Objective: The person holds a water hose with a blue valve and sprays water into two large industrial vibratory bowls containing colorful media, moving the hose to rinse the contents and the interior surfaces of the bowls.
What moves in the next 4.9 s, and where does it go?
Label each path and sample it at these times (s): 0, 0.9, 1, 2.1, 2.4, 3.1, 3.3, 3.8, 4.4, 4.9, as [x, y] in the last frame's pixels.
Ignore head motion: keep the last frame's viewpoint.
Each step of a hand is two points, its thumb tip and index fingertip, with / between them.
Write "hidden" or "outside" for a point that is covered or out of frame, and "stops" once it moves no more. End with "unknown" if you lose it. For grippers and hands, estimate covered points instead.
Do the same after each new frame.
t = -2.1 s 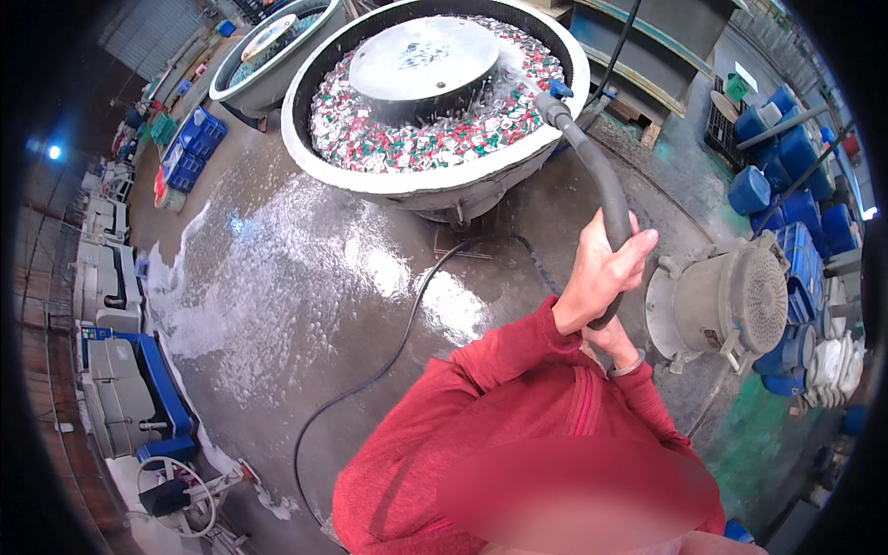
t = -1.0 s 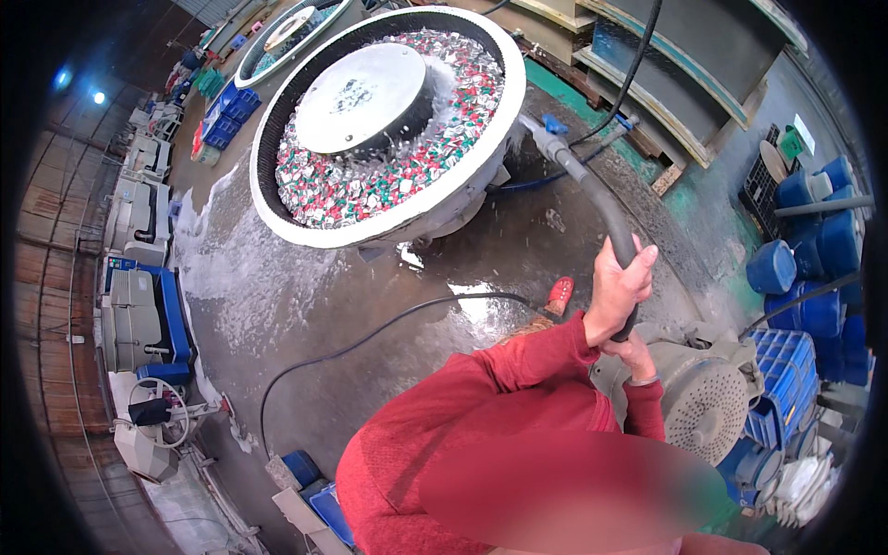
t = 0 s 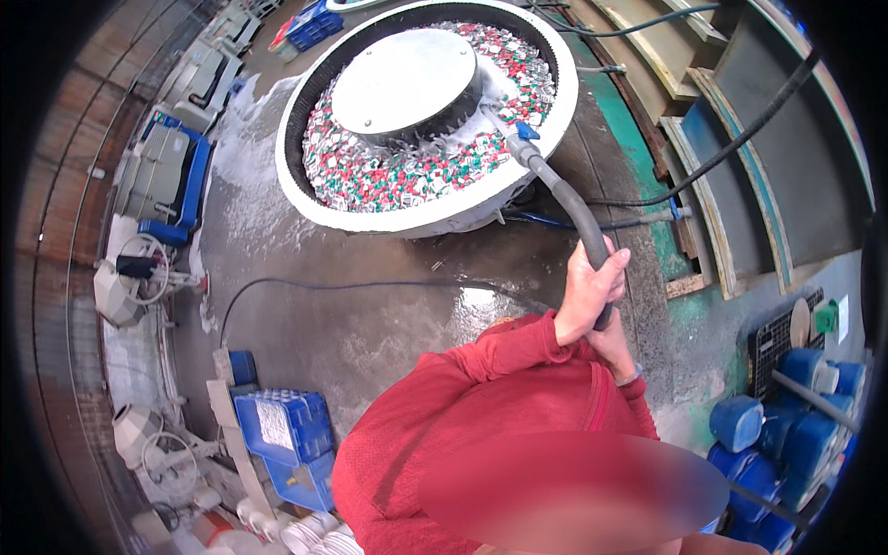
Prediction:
gray water hose with blue valve: [577, 212] [605, 211] [613, 212] [523, 249] [480, 280] [496, 294] [523, 283] [563, 245] [559, 257] [499, 287]
left hand: [627, 252]/[611, 255] [676, 248]/[663, 254] [678, 248]/[665, 254] [607, 287]/[591, 295] [540, 327]/[523, 333] [523, 366]/[512, 355] [549, 336]/[537, 329] [607, 300]/[599, 306] [594, 275]/[590, 287] [538, 294]/[539, 305]
right hand: [574, 324]/[578, 306] [633, 315]/[618, 284] [634, 315]/[619, 286] [578, 343]/[575, 339] [522, 367]/[519, 360] [516, 395]/[500, 372] [543, 381]/[524, 356] [596, 310]/[578, 275] [606, 315]/[593, 307] [599, 288]/[588, 285]

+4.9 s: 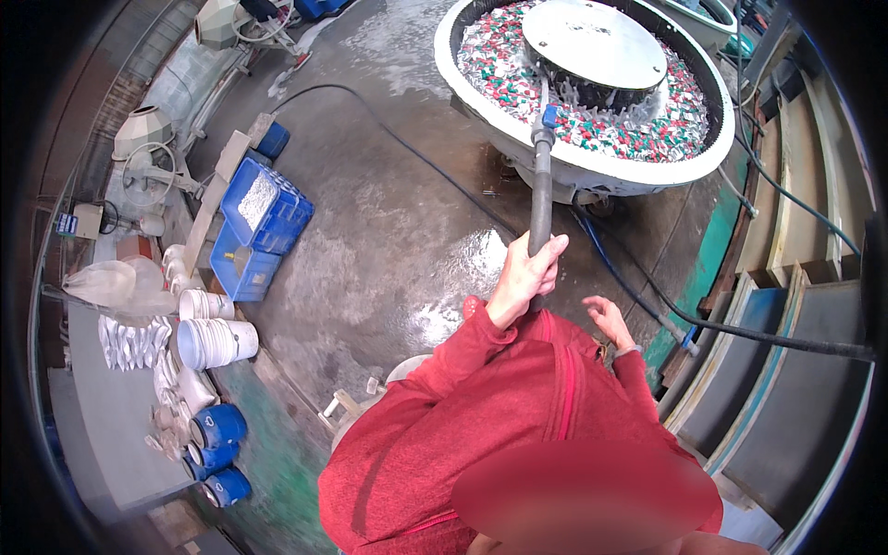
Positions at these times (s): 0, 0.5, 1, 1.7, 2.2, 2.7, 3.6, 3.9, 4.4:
gray water hose with blue valve: [541, 208] [546, 205] [501, 171] [381, 126] [368, 80] [420, 69] [351, 17] [377, 8] outside
left hand: [562, 239]/[555, 250] [555, 248]/[544, 256] [502, 202]/[491, 214] [375, 141]/[382, 167] [360, 93]/[368, 95] [361, 55]/[374, 60] [326, 28]/[339, 29] [351, 33]/[364, 29] [346, 45]/[353, 43]
right hand: [592, 314]/[586, 303] [594, 369]/[589, 366] [558, 338]/[556, 333] [509, 230]/[518, 222] [495, 227]/[501, 231] [434, 117]/[431, 125] [331, 48]/[345, 37] [356, 27]/[357, 28] [362, 5]/[365, 7]

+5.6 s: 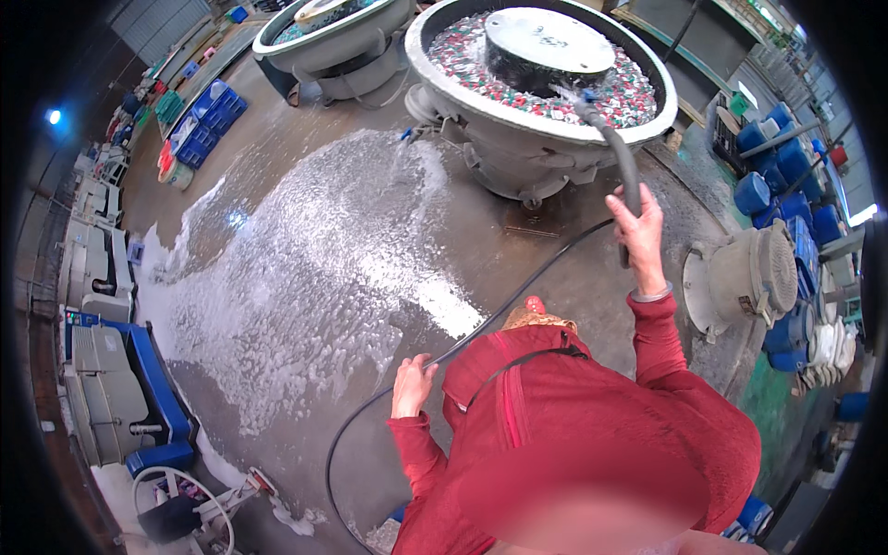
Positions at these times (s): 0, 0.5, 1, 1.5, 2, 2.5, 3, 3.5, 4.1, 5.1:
gray water hose with blue valve: [626, 164] [601, 152] [586, 115] [596, 100] [637, 130] [602, 191] [478, 225] [401, 292] [423, 320] [564, 347]
left hand: [434, 367]/[427, 356] [423, 372]/[415, 361] [423, 381]/[416, 371] [456, 326]/[449, 316] [472, 279]/[467, 269] [543, 106]/[540, 125] [458, 153]/[445, 170] [386, 227]/[381, 241] [383, 257]/[381, 252] [381, 339]/[374, 327]
right hand: [610, 199]/[618, 195] [595, 193]/[601, 172] [577, 156]/[588, 126] [592, 137]/[599, 113] [629, 158]/[635, 134] [608, 243]/[619, 208] [521, 287]/[509, 247] [427, 329]/[405, 287] [446, 373]/[432, 332] [552, 364]/[552, 365]

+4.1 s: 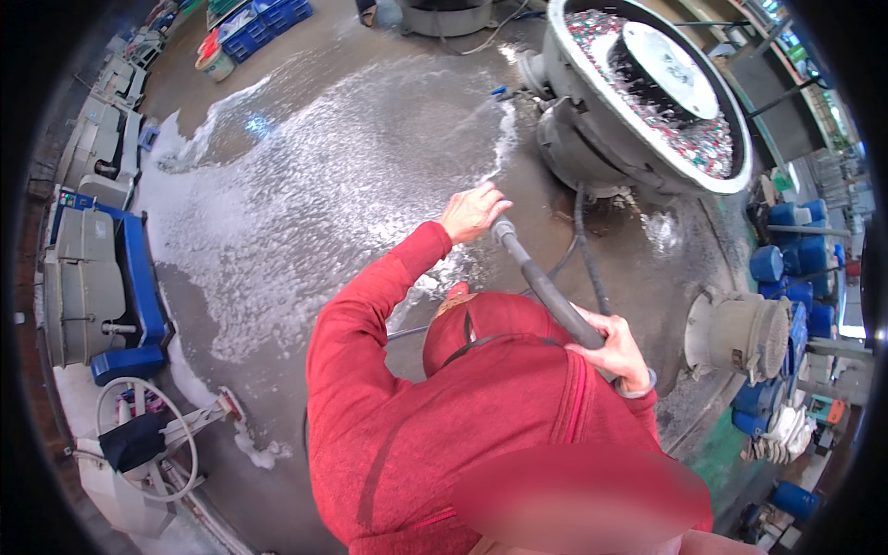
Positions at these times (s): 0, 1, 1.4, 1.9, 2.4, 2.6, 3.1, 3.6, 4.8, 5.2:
gray water hose with blue valve: [544, 289] [612, 346] [580, 384] [557, 336] [581, 330] [589, 324] [588, 359] [571, 378] [569, 363] [575, 366]
left hand: [504, 209]/[499, 202] [445, 289]/[438, 274] [352, 286]/[352, 288] [340, 298]/[341, 302] [341, 336]/[343, 340] [335, 324]/[338, 327] [396, 336]/[399, 340] [400, 289]/[399, 293] [394, 297]/[398, 294] [408, 295]/[411, 295]
right hand: [570, 349]/[564, 305] [596, 357]/[596, 358] [556, 399]/[555, 405] [535, 361]/[537, 359] [559, 362]/[560, 361] [566, 354]/[567, 352] [573, 376]/[571, 375] [559, 391]/[556, 395] [551, 378]/[549, 379] [557, 381]/[556, 379]

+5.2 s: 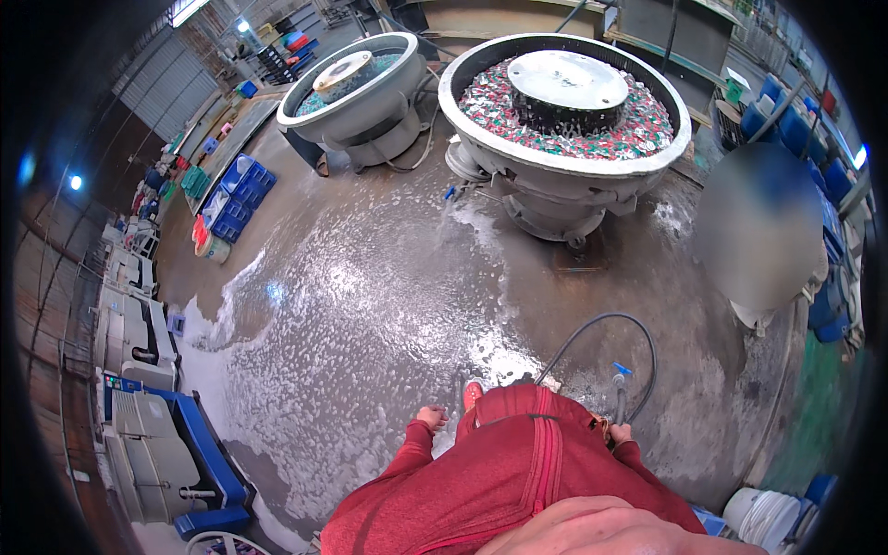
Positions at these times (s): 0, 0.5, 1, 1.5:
left hand: [440, 412]/[443, 410] [431, 409]/[434, 408] [453, 424]/[451, 415] [452, 437]/[442, 435]

